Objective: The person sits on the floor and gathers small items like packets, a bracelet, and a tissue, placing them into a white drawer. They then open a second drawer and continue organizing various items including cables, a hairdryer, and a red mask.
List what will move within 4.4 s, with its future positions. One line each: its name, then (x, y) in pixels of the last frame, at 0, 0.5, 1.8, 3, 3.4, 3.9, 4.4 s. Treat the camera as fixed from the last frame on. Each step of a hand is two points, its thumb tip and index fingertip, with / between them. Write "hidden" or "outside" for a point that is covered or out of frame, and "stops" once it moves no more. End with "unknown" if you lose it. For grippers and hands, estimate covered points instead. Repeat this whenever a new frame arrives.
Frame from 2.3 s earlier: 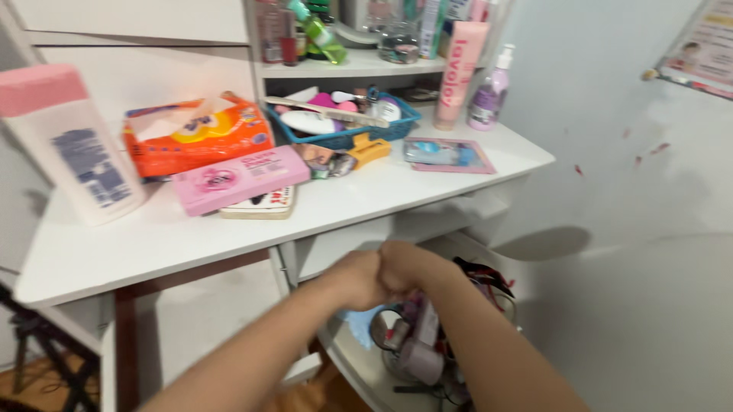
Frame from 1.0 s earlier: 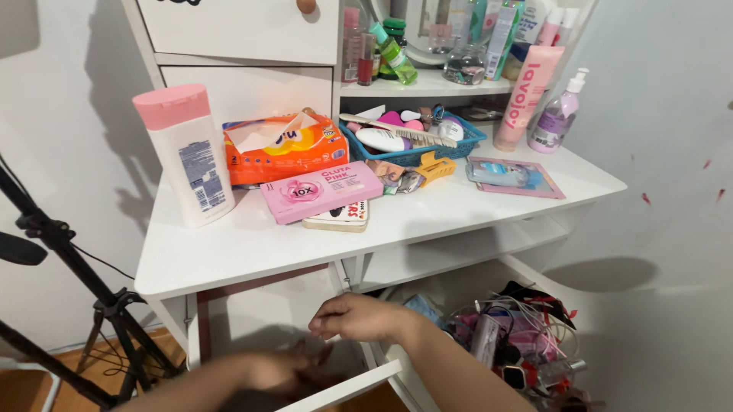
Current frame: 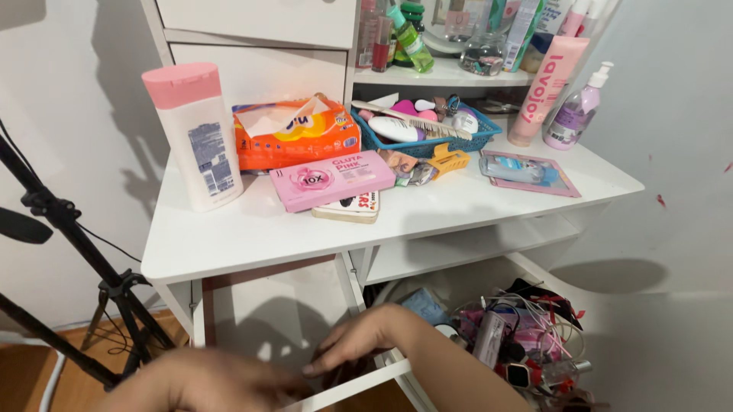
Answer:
pink hairdryer with black cord: (489, 341) (489, 341) (496, 364) (261, 386) (238, 347) (238, 347) (286, 349)
left hand: (288, 384)/(294, 379) outside/(312, 386) (505, 393)/(470, 364) (287, 384)/(251, 372) (266, 374)/(237, 356) (243, 380)/(239, 372) (338, 327)/(328, 318)
right hand: (316, 374)/(324, 362) (324, 397)/(315, 395) (488, 330)/(499, 306) (281, 347)/(303, 326) (276, 362)/(284, 356) (282, 388)/(285, 379) (352, 322)/(353, 315)

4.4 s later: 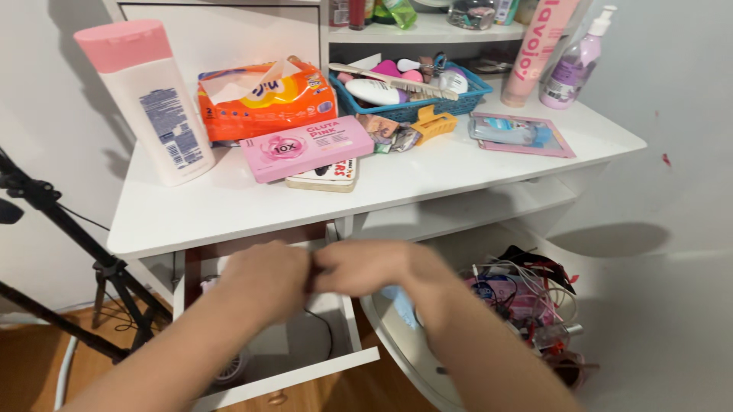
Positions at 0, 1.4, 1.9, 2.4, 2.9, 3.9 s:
pink and blue baby wipes pack: (515, 298) (531, 291) (521, 266) (516, 267) (530, 278) (533, 258)
tangled cables: (529, 291) (529, 291) (515, 321) (505, 331) (499, 335) (515, 329)
left hand: (301, 292)/(293, 284) (459, 312)/(455, 299) (467, 308)/(463, 296) (471, 236)/(467, 242) (471, 258)/(469, 270) (475, 307)/(472, 301)
right hand: (319, 287)/(323, 281) (492, 278)/(491, 269) (540, 252)/(544, 241) (532, 237)/(531, 236) (532, 233)/(535, 235) (555, 214)/(548, 216)

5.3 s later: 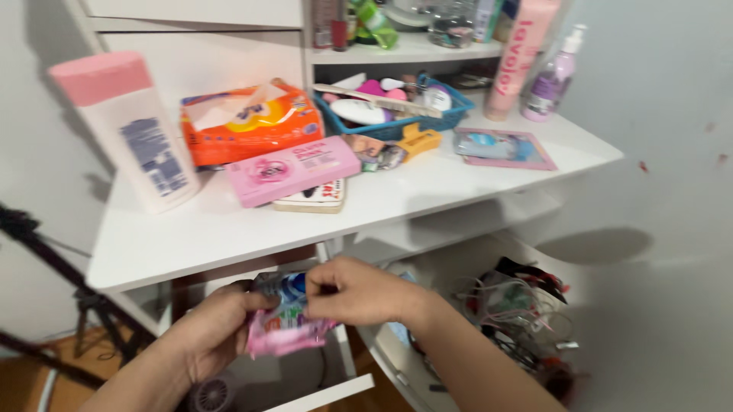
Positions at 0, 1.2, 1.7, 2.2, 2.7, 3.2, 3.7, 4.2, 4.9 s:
pink and blue baby wipes pack: (286, 315) (297, 333) (295, 332) (291, 293) stops
light blue tissue packet: (401, 326) (401, 326) (401, 326) (392, 301) (424, 283) (304, 313) (306, 357) (310, 356) (317, 346)
red glitter mask: (529, 278) (529, 278) (529, 278) (529, 278) (529, 278) (529, 278) (529, 278) (529, 278) (545, 278)
left hand: (271, 298)/(284, 304) (257, 348)/(249, 293) (285, 367)/(301, 320) (366, 318)/(363, 306) (369, 326)/(364, 313) (281, 315)/(278, 291) (299, 352)/(298, 307) (304, 358)/(318, 316) (314, 370)/(328, 322)
right hand: (309, 315)/(321, 313) (324, 341)/(322, 335) (322, 325)/(308, 319) (386, 324)/(407, 275) (413, 303)/(431, 259) (336, 333)/(338, 269) (313, 344)/(303, 322) (310, 342)/(309, 338) (486, 289)/(495, 271)

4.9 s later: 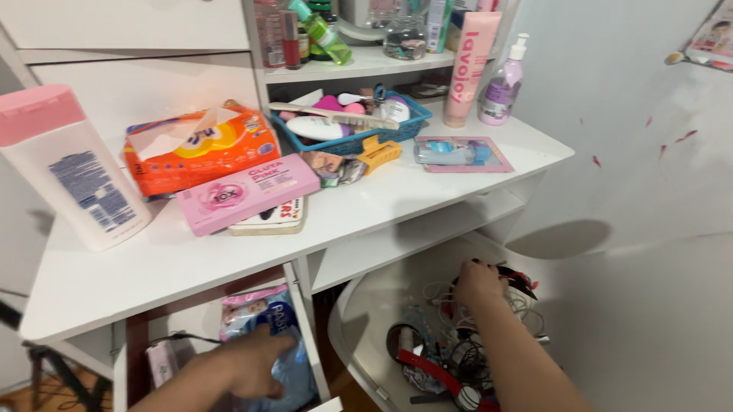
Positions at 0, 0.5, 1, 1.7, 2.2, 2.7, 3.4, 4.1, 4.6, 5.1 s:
silver tiara: hidden hidden hidden (467, 248) (449, 258) (470, 305) (478, 292) (268, 353) (245, 365) (268, 351)
red glitter mask: (510, 278) (498, 265) (475, 280) (486, 250) (452, 255) (429, 358) stops
left hand: (281, 399)/(295, 345) (472, 280)/(469, 265) (457, 292)/(447, 263) (451, 263)/(449, 239) (423, 256)/(416, 249) (459, 311)/(447, 315) (470, 314)/(477, 288) (244, 384)/(260, 364) (207, 393)/(217, 394) outside
right hand: (458, 293)/(466, 274) (489, 270)/(501, 256) (482, 279)/(485, 272) (474, 251)/(477, 216) (491, 270)/(498, 260) (507, 278)/(517, 297) (501, 276)/(480, 281) (282, 320)/(288, 358) (285, 351)/(300, 360) (306, 352)/(311, 360)

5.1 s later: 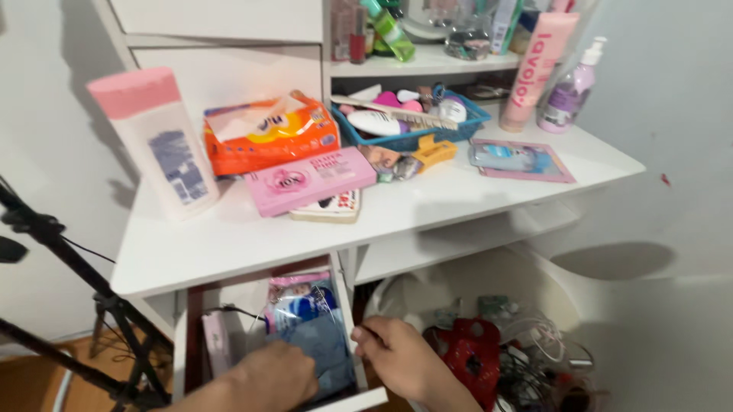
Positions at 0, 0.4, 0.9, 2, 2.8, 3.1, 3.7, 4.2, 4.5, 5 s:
silver tiara: (322, 330) (338, 323) hidden hidden hidden hidden hidden hidden hidden hidden
red glitter mask: (467, 357) (467, 357) (467, 357) (514, 309) (299, 306) (288, 304) (308, 335) (315, 337) (322, 333) (332, 323)
left hand: (289, 393)/(283, 394) (303, 379)/(308, 377) (453, 308)/(451, 310) (494, 341)/(492, 331) (258, 316)/(296, 256) (221, 332)/(259, 263) (295, 342)/(277, 297) (313, 352)/(277, 329) (317, 344)/(283, 327) (344, 324)/(316, 299)
right hand: (359, 336)/(361, 345) (347, 346)/(346, 358) (479, 284)/(464, 286) (520, 317)/(519, 310) (377, 310)/(365, 311) (327, 336)/(329, 271) (356, 331)/(338, 315) (392, 338)/(372, 331) (406, 341)/(385, 327) (478, 310)/(466, 302)

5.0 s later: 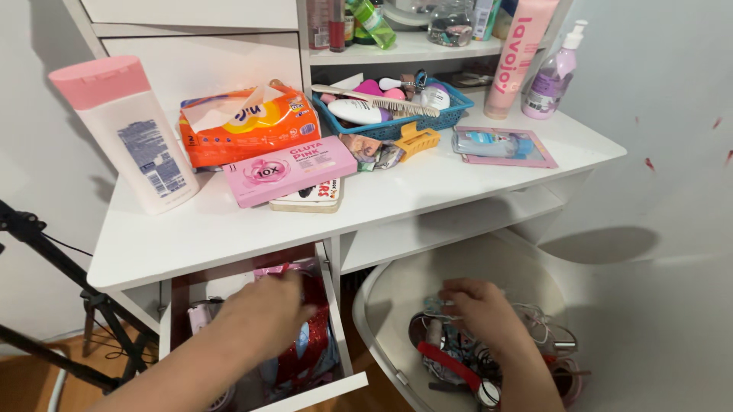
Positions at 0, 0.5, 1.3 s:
tangled cables: (521, 338) (521, 338) (496, 333)
left hand: (316, 312)/(289, 289) (473, 313)/(467, 311) (495, 333)/(495, 339)
right hand: (455, 293)/(443, 286) (470, 316)/(484, 297) (481, 342)/(517, 333)

